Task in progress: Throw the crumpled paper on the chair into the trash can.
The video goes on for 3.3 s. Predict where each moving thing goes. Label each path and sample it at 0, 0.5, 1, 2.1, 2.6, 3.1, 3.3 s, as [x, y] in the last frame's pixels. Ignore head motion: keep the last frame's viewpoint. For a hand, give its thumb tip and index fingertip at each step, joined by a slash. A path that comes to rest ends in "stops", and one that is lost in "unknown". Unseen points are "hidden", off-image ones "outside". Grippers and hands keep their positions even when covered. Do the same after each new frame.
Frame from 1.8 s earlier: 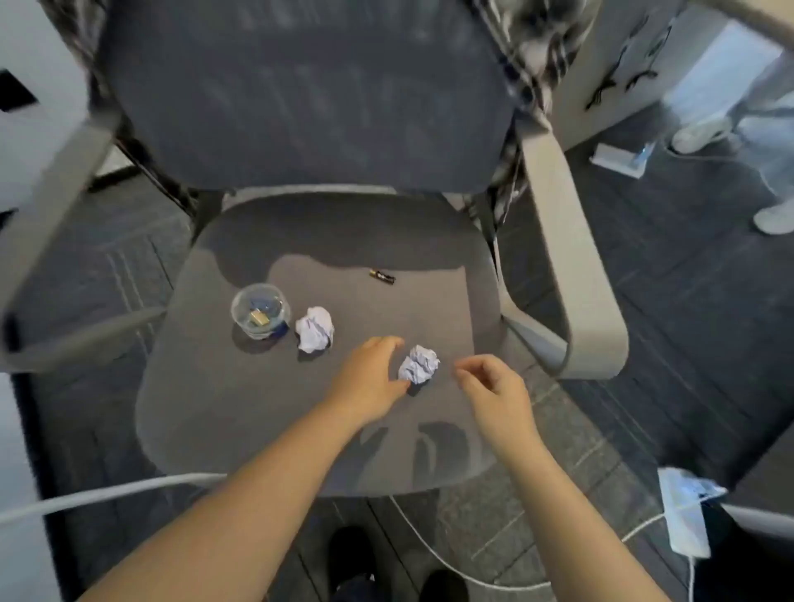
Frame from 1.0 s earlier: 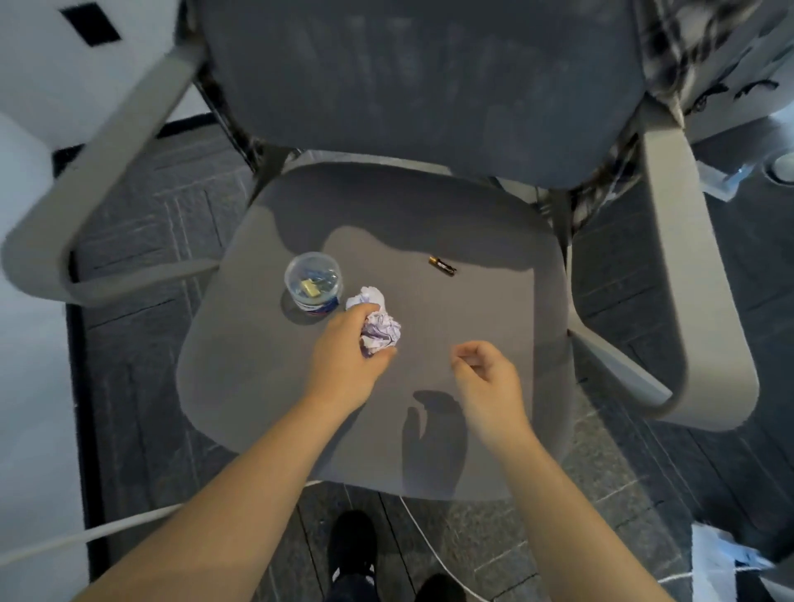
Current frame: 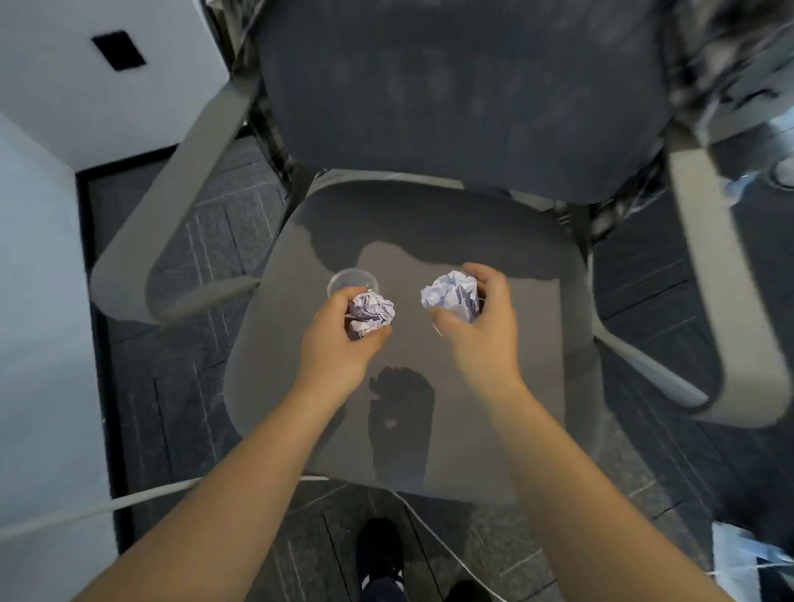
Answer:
crumpled paper ball: [370, 313] outside hidden outside outside outside outside
crumpled paper ball: [450, 295] hidden hidden hidden outside outside outside
left hand: [385, 323]/[374, 288] outside unknown

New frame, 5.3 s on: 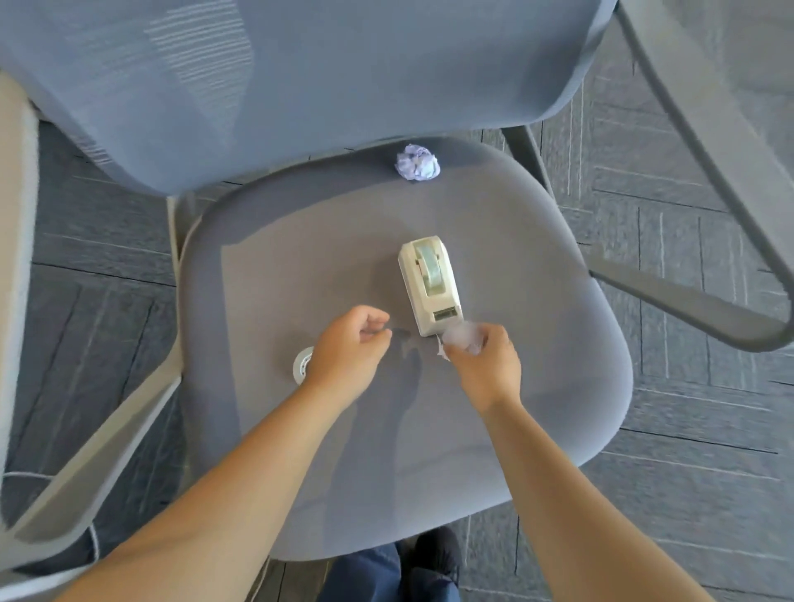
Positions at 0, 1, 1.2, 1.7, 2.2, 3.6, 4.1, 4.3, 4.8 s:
crumpled paper ball: [460, 338] [485, 217] [485, 217] [467, 177] [212, 207] outside outside outside outside
crumpled paper ball: [417, 163] [427, 168] [430, 176] [357, 144] outside outside outside outside outside
left hand: [381, 324]/[386, 312] [428, 176]/[420, 156] [433, 181]/[426, 164] [378, 119]/[371, 125] outside outside outside outside outside
right hand: [443, 341]/[459, 340] [483, 197]/[491, 191] [486, 196]/[494, 190] [450, 150]/[470, 135] [61, 243]/[106, 200] outside outside outside outside

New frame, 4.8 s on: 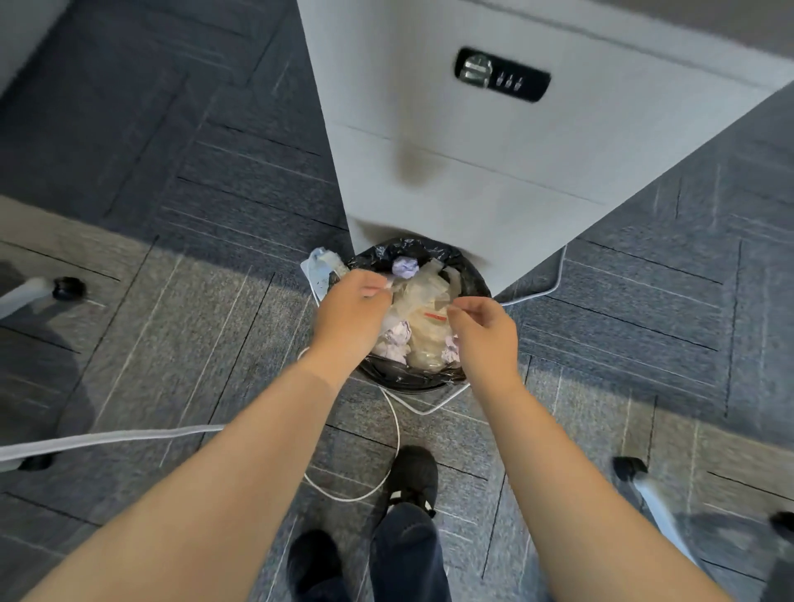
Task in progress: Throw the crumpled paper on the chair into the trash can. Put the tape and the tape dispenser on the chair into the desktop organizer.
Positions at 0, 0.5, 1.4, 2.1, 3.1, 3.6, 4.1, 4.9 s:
left hand: [383, 286]/[389, 276] [329, 271]/[369, 222] unknown
right hand: [449, 305]/[447, 299] [675, 299]/[673, 281] unknown

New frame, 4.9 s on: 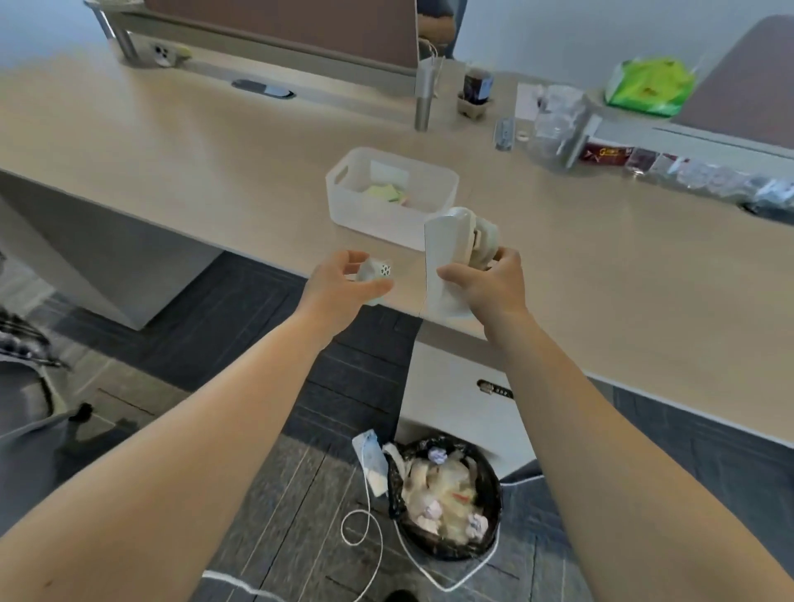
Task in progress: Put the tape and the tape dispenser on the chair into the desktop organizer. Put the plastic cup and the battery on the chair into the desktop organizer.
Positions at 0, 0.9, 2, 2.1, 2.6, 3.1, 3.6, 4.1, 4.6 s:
small roll of clear tape: [375, 276] [393, 160] [402, 185] [407, 192] [394, 195] stops
white tape dispenser: [457, 258] [428, 175] [416, 198] stops
left hand: [393, 275]/[370, 252] [394, 155]/[394, 146] [394, 183]/[407, 169] [396, 190]/[411, 176] [382, 133]/[391, 136] [213, 170]/[222, 171] outside outside outside
right hand: [439, 264]/[475, 250] [412, 171]/[434, 171] [434, 155]/[442, 157] [438, 160]/[443, 160] [402, 148]/[394, 143] [241, 162]/[237, 162] outside outside outside

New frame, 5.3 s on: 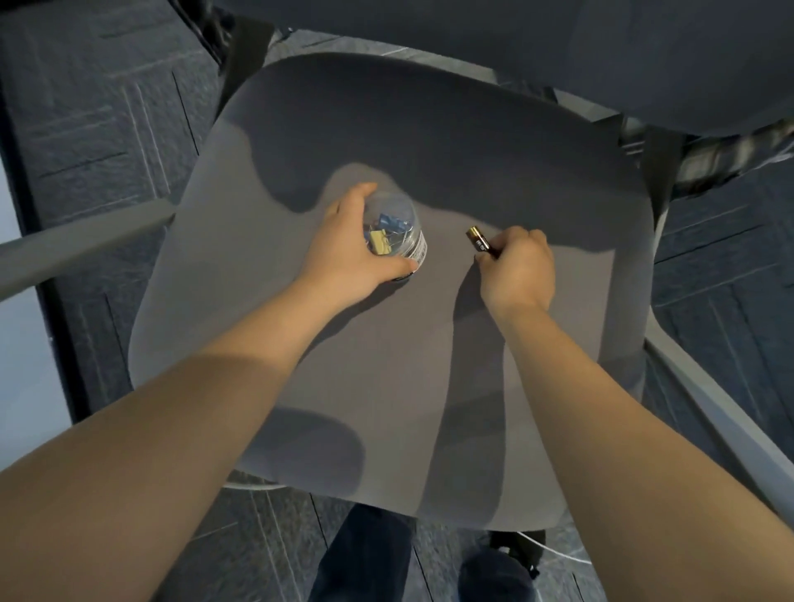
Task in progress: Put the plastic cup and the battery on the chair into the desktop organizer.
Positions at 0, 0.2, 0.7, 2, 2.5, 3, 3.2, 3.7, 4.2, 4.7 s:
black and gold battery: [481, 242] [499, 224] hidden hidden hidden hidden hidden hidden hidden hidden
left hand: [415, 264]/[374, 182] [426, 251]/[378, 161] unknown
right hand: [486, 247]/[496, 242] [507, 232]/[509, 230] unknown

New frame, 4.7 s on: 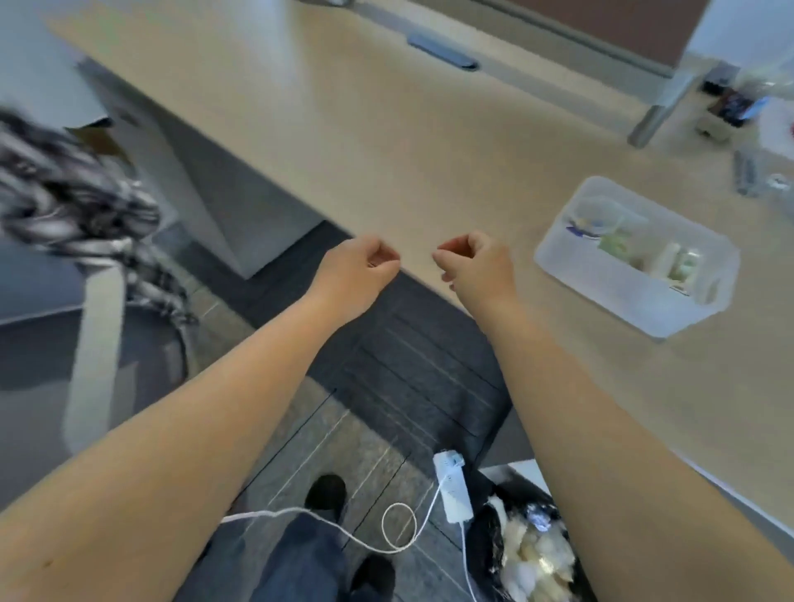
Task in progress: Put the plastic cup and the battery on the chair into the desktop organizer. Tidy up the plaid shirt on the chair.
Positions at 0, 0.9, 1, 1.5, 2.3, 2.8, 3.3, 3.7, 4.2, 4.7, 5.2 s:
gray office chair: [68, 372] [68, 372] [68, 372] [47, 393] outside outside outside outside outside outside outside
plaid shirt: [74, 205] [74, 205] [74, 205] [74, 205] outside outside hidden hidden hidden hidden hidden
left hand: [397, 253]/[401, 251] outside outside outside outside outside unknown
right hand: [431, 247]/[439, 250] outside outside outside outside outside unknown

